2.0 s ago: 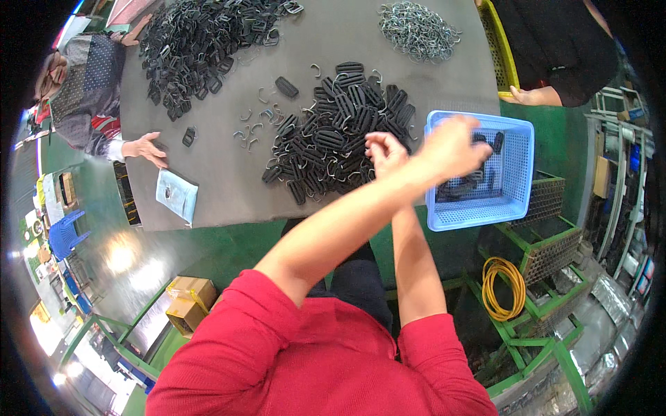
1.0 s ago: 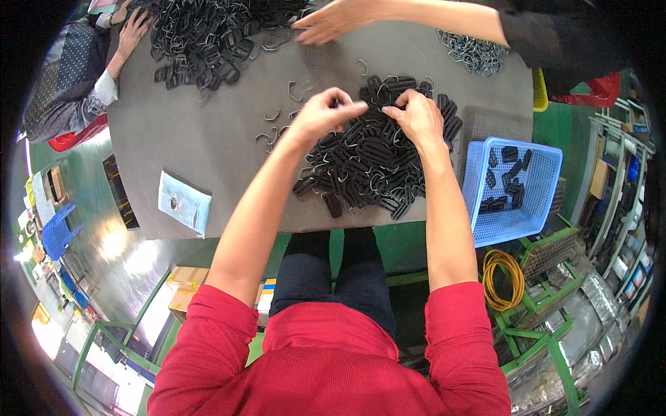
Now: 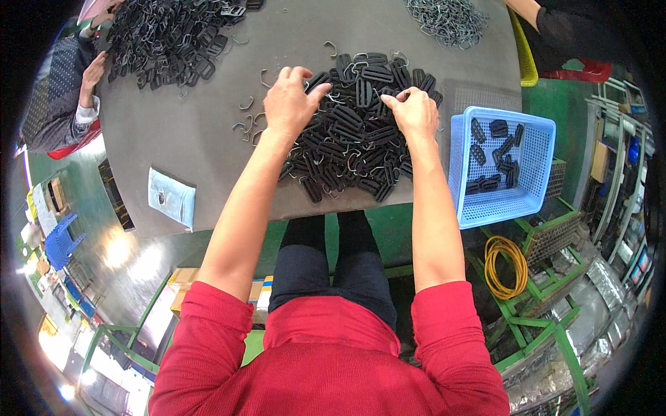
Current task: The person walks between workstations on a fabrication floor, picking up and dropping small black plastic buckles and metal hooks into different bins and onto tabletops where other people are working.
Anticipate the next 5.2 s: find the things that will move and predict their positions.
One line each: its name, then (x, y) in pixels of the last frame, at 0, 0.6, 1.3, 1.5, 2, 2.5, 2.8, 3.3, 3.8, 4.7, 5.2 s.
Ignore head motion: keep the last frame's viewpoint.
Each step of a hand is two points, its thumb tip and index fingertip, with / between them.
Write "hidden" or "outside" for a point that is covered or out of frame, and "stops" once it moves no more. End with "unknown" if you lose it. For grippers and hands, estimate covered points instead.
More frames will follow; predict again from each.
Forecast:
handful of black plastic buckles: (310, 83) (299, 83) (335, 63) (335, 57) (290, 69) (444, 116) (479, 147) hidden hidden hidden hidden
handful of black plastic buckles: (399, 98) (385, 65) (410, 92) (413, 87) (367, 76) (502, 148) (510, 159) hidden hidden hidden hidden
handful of black plastic buckles: hidden hidden hidden hidden hidden hidden hidden (343, 77) (304, 76) (303, 87) (254, 106)
handful of black plastic buckles: hidden hidden hidden hidden hidden hidden hidden (389, 66) (380, 56) (358, 36) (369, 45)
left hand: (323, 83)/(307, 74) (300, 72)/(300, 76) (348, 61)/(324, 57) (348, 61)/(338, 58) (300, 58)/(302, 60) (455, 112)/(445, 110) (472, 119)/(467, 102) (367, 101)/(363, 90) (307, 80)/(302, 70) (319, 86)/(316, 86) (252, 98)/(257, 91)
right hand: (388, 98)/(402, 101) (382, 65)/(387, 63) (406, 83)/(399, 79) (404, 72)/(399, 72) (359, 86)/(372, 74) (485, 132)/(482, 134) (503, 151)/(515, 143) (387, 72)/(396, 62) (383, 62)/(388, 50) (351, 36)/(360, 26) (363, 50)/(375, 49)

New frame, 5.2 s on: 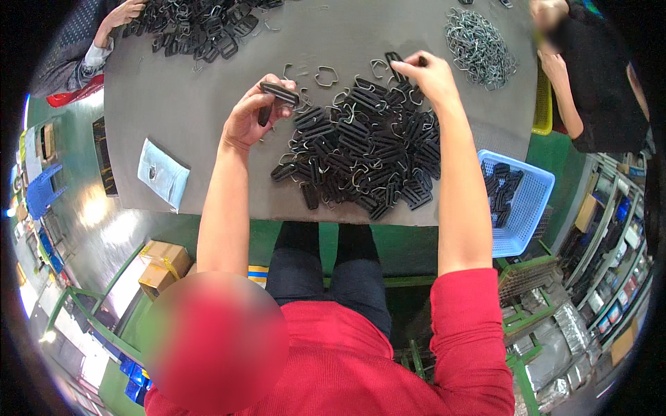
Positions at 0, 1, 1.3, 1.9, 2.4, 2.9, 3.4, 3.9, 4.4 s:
pile of black buckles and metal hooks: (362, 146) (362, 146) (362, 146) (362, 146) (362, 146) (362, 146) (362, 146) (362, 146) (369, 132)
handful of black plastic buckles: (274, 100) (293, 110) (303, 118) (305, 100) (262, 156) (269, 164) (463, 195) hidden hidden
handful of black plastic buckles: (402, 66) (425, 102) (444, 115) (357, 119) (392, 117) (319, 105) (494, 188) hidden hidden
left hand: (274, 91)/(280, 85) (304, 124)/(294, 119) (310, 129)/(302, 115) (317, 103)/(312, 97) (277, 154)/(275, 152) (274, 165)/(267, 168) (469, 197)/(459, 182) (390, 212)/(408, 198) (354, 174)/(372, 156)
right hand: (395, 69)/(406, 70) (404, 97)/(410, 100) (424, 104)/(428, 106) (350, 127)/(362, 114) (386, 99)/(377, 99) (319, 113)/(326, 101) (489, 186)/(488, 189) (425, 212)/(441, 193) (387, 174)/(412, 147)

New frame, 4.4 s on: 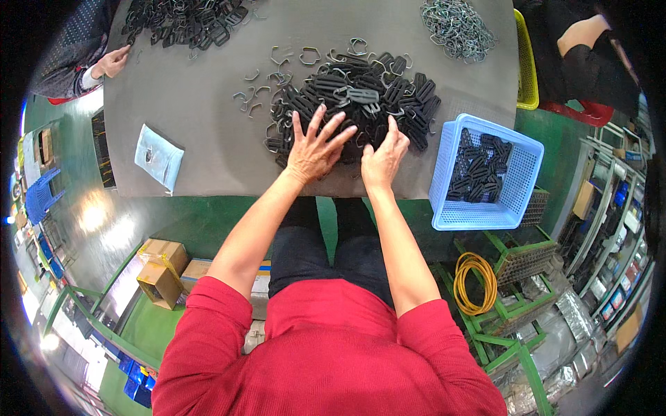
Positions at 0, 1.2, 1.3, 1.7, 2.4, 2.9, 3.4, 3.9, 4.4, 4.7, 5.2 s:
pile of black buckles and metal hooks: (352, 106) (340, 80) (340, 76) (321, 75) stops
handful of black plastic buckles: hidden (315, 10) (315, 10) outside (335, 12) (343, 35) (287, 31) (329, 18) (330, 15) (419, 58) hidden
handful of black plastic buckles: hidden (371, 75) (386, 79) (391, 69) (397, 61) (365, 53) (406, 68) (378, 45) (379, 50) (456, 98) hidden
left hand: (339, 148)/(355, 128) (327, 79)/(348, 61) (322, 71)/(341, 53) (319, 7)/outside (343, 21)/(336, 20) (342, 45)/(337, 33) (304, 10)/(304, 18) (342, 25)/(313, 16) (342, 15)/(327, 21) (432, 60)/(412, 65) (389, 78)/(387, 59)
right hand: (372, 147)/(394, 118) (381, 79)/(384, 74) (402, 79)/(404, 75) (390, 69)/(403, 72) (395, 52)/(395, 45) (355, 57)/(378, 56) (410, 53)/(402, 51) (368, 47)/(388, 54) (372, 50)/(389, 56) (448, 91)/(452, 99) (462, 133)/(464, 124)

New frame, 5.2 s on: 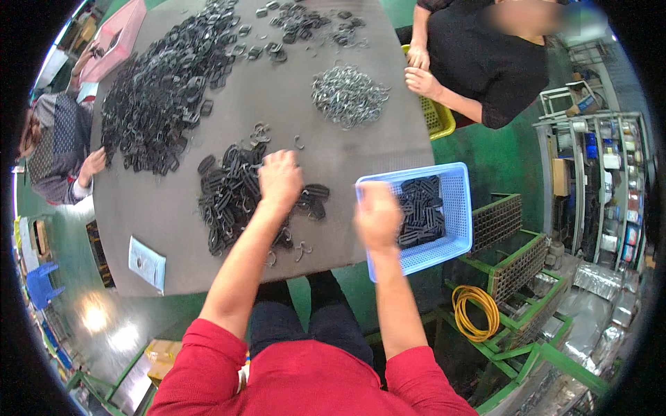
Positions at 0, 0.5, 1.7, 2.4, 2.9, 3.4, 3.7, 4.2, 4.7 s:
handful of black plastic buckles: hidden (268, 166) (290, 169) (256, 183) (289, 175) (320, 187) (419, 202) hidden hidden
handful of black plastic buckles: hidden (327, 186) (327, 183) (326, 182) (309, 189) (350, 201) (431, 218) hidden hidden
left hand: (302, 171)/(296, 155) (272, 170)/(270, 164) (298, 179)/(289, 165) (261, 168)/(266, 171) (289, 181)/(283, 174) (311, 201)/(311, 187) (424, 212)/(415, 192) (281, 201)/(278, 189) (280, 237)/(266, 233)
right hand: (370, 194)/(369, 186) (322, 193)/(326, 186) (315, 180)/(317, 171) (314, 179)/(315, 175) (307, 199)/(310, 182) (340, 203)/(344, 195) (420, 218)/(432, 200) (292, 216)/(301, 210) (295, 215)/(308, 211)

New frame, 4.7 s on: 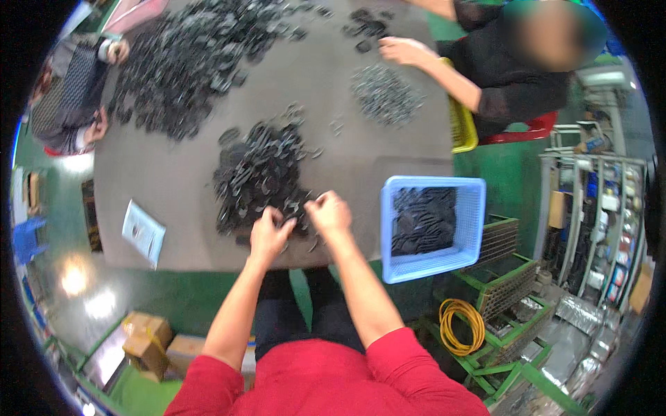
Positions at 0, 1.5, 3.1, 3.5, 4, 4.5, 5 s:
handful of black plastic buckles: (279, 222) (279, 207) (211, 143) (218, 141) (237, 144) (251, 162) (278, 192)
handful of black plastic buckles: (310, 203) (300, 211) (312, 163) (318, 184) (310, 193) (310, 168) (384, 220)
left hand: (293, 223)/(277, 217) (283, 214)/(278, 201) (218, 135)/(227, 129) (235, 138)/(239, 130) (242, 154)/(237, 147) (265, 163)/(258, 169) (298, 186)/(290, 191)
right hand: (310, 203)/(323, 201) (295, 216)/(309, 205) (298, 162)/(302, 166) (307, 177)/(317, 184) (304, 186)/(303, 179) (295, 167)/(300, 170) (375, 218)/(374, 221)

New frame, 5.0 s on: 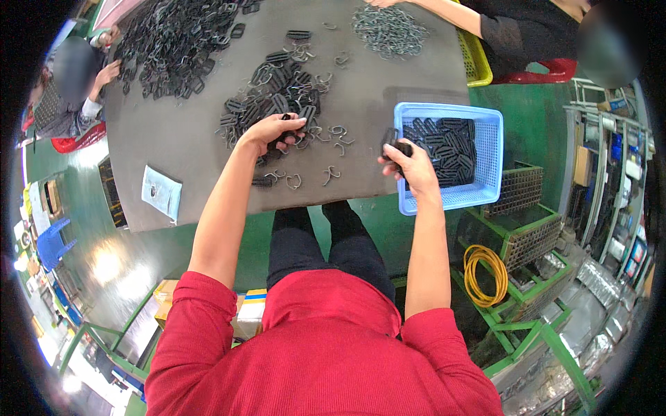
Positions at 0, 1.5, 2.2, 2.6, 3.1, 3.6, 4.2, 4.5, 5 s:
handful of black plastic buckles: hidden (250, 69) (253, 86) (248, 83) (244, 80) (269, 95) (277, 95) (283, 102) (275, 100)
handful of black plastic buckles: hidden (312, 62) (300, 75) (285, 77) (311, 59) (333, 72) (311, 81) (331, 87) (357, 112)
left hand: (306, 121)/(299, 126) (260, 68)/(251, 70) (264, 84)/(256, 88) (257, 81)/(251, 85) (249, 77)/(250, 76) (280, 93)/(263, 91) (288, 95)/(280, 94) (293, 103)/(282, 107) (294, 94)/(290, 100)
right hand: (386, 146)/(387, 150) (297, 68)/(309, 64) (298, 66)/(295, 68) (287, 80)/(297, 73) (301, 63)/(301, 59) (319, 72)/(324, 73) (315, 86)/(316, 74) (331, 94)/(341, 88) (352, 116)/(359, 119)

